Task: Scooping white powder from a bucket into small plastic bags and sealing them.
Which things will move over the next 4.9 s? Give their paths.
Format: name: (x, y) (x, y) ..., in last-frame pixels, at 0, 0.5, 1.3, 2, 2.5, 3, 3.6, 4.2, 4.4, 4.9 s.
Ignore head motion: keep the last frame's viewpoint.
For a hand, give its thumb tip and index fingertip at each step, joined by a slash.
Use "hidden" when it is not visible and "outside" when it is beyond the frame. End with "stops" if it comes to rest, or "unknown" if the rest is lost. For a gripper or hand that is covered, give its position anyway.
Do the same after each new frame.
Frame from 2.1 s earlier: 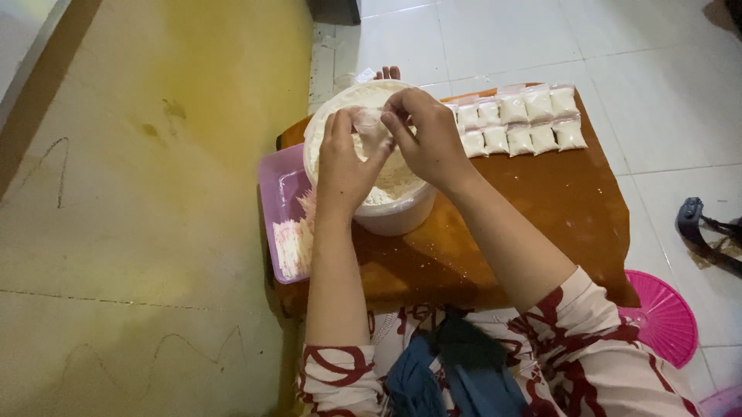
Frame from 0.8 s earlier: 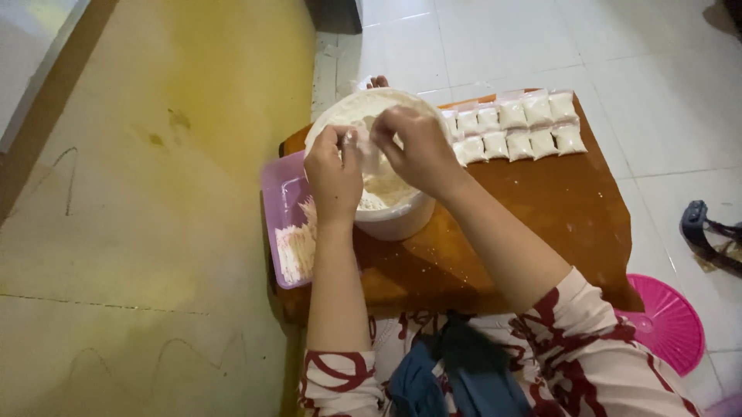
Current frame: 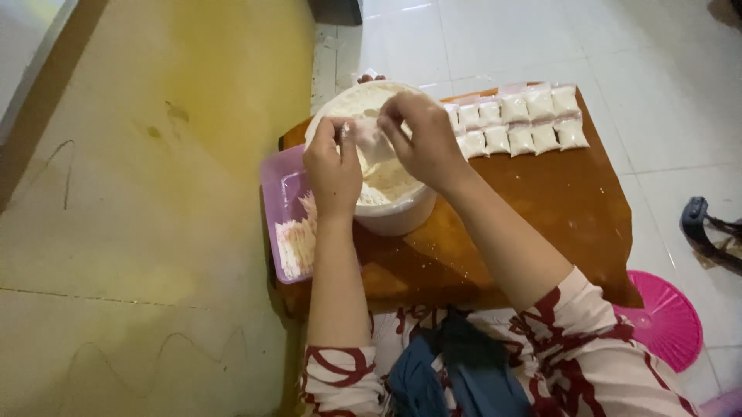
left hand: (348, 130)/(353, 135) (344, 129)/(351, 133) (350, 129)/(357, 132) (354, 133)/(359, 134) (360, 136)/(364, 133) (364, 139)/(366, 135) (372, 147)/(365, 124) (364, 141)/(352, 134) (354, 137)/(344, 132) (348, 136)/(338, 133)
right hand: (381, 130)/(384, 126) (373, 136)/(379, 125) (381, 134)/(381, 117) (383, 135)/(383, 111) (386, 135)/(387, 116) (382, 138)/(383, 114) (379, 140)/(384, 119) (381, 138)/(385, 124) stops

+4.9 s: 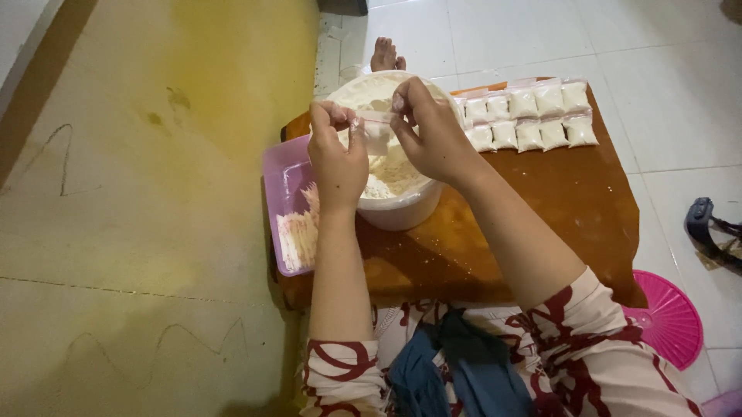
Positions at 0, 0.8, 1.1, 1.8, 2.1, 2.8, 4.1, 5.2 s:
left hand: (355, 121)/(344, 118) (367, 127)/(352, 117) (368, 128)/(353, 118) (366, 124)/(352, 119) (372, 127)/(360, 119) (375, 134)/(366, 124) (369, 129)/(352, 118) (372, 130)/(360, 120)
right hand: (396, 120)/(398, 109) (393, 122)/(398, 99) (396, 121)/(399, 104) (397, 122)/(397, 104) (395, 122)/(394, 105) (389, 127)/(389, 113) (407, 111)/(411, 99) (388, 125)/(392, 110)

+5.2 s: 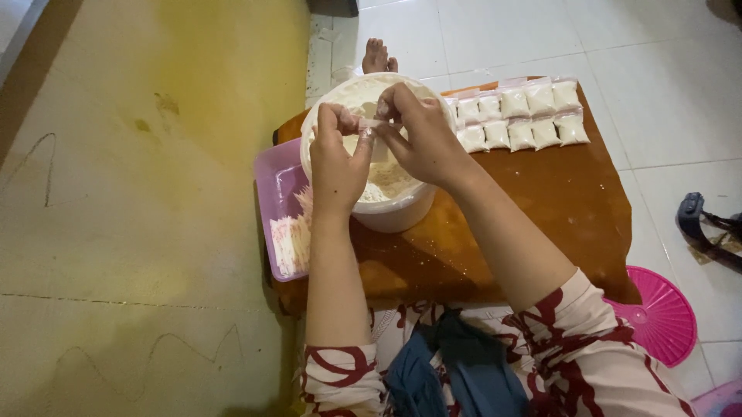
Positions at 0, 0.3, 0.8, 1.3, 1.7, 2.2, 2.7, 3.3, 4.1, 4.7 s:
left hand: (364, 132)/(352, 123) (362, 130)/(348, 125) (365, 129)/(349, 125) (360, 127)/(347, 124) (365, 130)/(352, 126) (366, 129)/(351, 126) (365, 130)/(353, 127) (366, 129)/(355, 121) (356, 128)/(347, 130) (342, 125)/(334, 126)

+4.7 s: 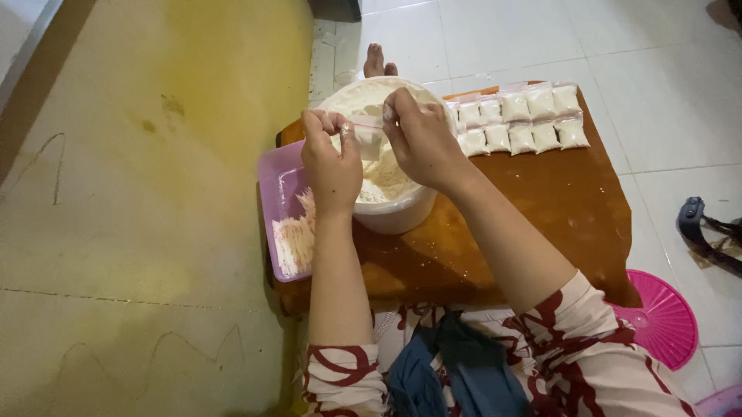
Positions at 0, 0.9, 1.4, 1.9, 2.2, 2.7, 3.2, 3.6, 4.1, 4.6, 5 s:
small zip bag filled with white powder: (368, 137) (376, 137) (378, 142) (377, 135) (373, 131) (377, 132) (380, 129) (376, 133) stops
left hand: (344, 126)/(337, 127) (363, 126)/(346, 126) (365, 133)/(353, 127) (366, 131)/(350, 120) (362, 126)/(343, 121) (366, 125)/(348, 122) (368, 130)/(349, 123) (368, 131)/(348, 123) (363, 128)/(343, 124) (365, 128)/(344, 131) (373, 134)/(348, 133)
right hand: (390, 126)/(390, 120) (392, 122)/(393, 111) (386, 126)/(383, 108) (384, 119)/(384, 99) (375, 133)/(381, 96) (389, 119)/(385, 95) (393, 118)/(395, 102) (388, 120)/(391, 98) (390, 118)/(393, 95) (392, 120)/(396, 97) (391, 125)/(394, 105)

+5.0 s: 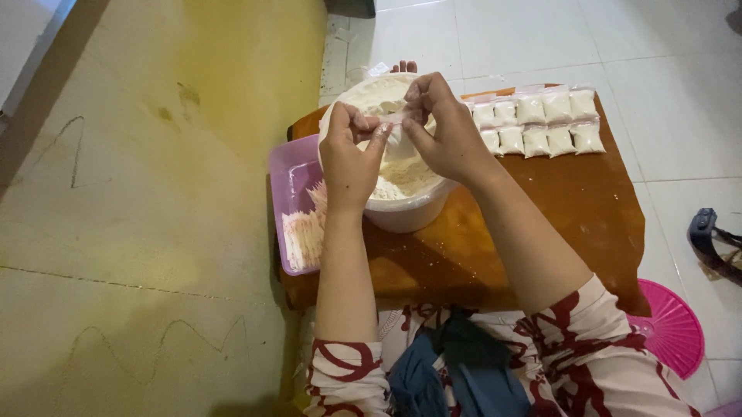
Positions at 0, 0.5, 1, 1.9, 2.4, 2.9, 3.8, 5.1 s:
small zip bag filled with white powder: (395, 132) (389, 138) (391, 131) (386, 120) (392, 118) (538, 94) (513, 97) (502, 110)
left hand: (389, 130)/(365, 128) (386, 133)/(365, 126) (378, 130)/(356, 121) (366, 122)/(341, 125) (373, 123)/(344, 128) (388, 134)/(374, 127) (402, 144)/(384, 135) (379, 146)/(371, 131)
right hand: (408, 122)/(412, 101) (400, 130)/(403, 108) (409, 119)/(418, 103) (382, 144)/(394, 114) (389, 137)/(402, 112) (539, 99)/(562, 75) (515, 106)/(530, 79) (381, 117)/(392, 89)

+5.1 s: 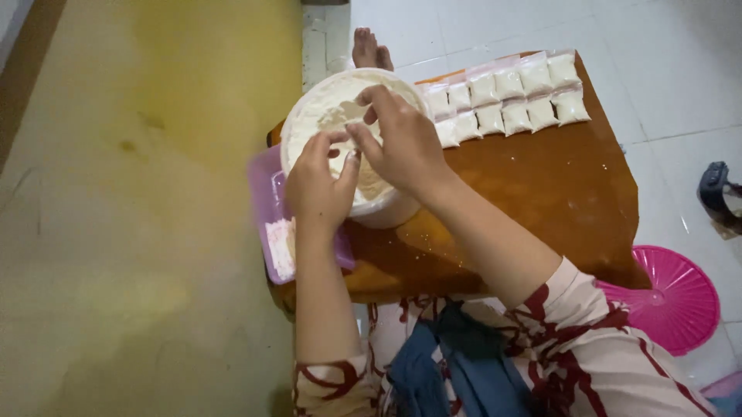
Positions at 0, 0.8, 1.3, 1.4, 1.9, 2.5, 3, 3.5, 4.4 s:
empty clear zip bag: hidden hidden hidden hidden (293, 201) (283, 197) (283, 179) (353, 138) (363, 139)
left hand: (355, 157)/(345, 143) (257, 266)/(247, 262) (275, 205)/(281, 194) (275, 201)/(282, 192) (282, 200)/(287, 198) (275, 200)/(276, 196) (267, 160)/(271, 161) (329, 132)/(331, 112) (345, 129)/(347, 130)
right hand: (354, 128)/(363, 100) (372, 138)/(379, 124) (372, 140)/(380, 128) (372, 141)/(380, 128) (376, 140)/(382, 126) (375, 140)/(382, 124) (363, 162)/(369, 112) (369, 135)/(373, 129) (381, 123)/(379, 106)

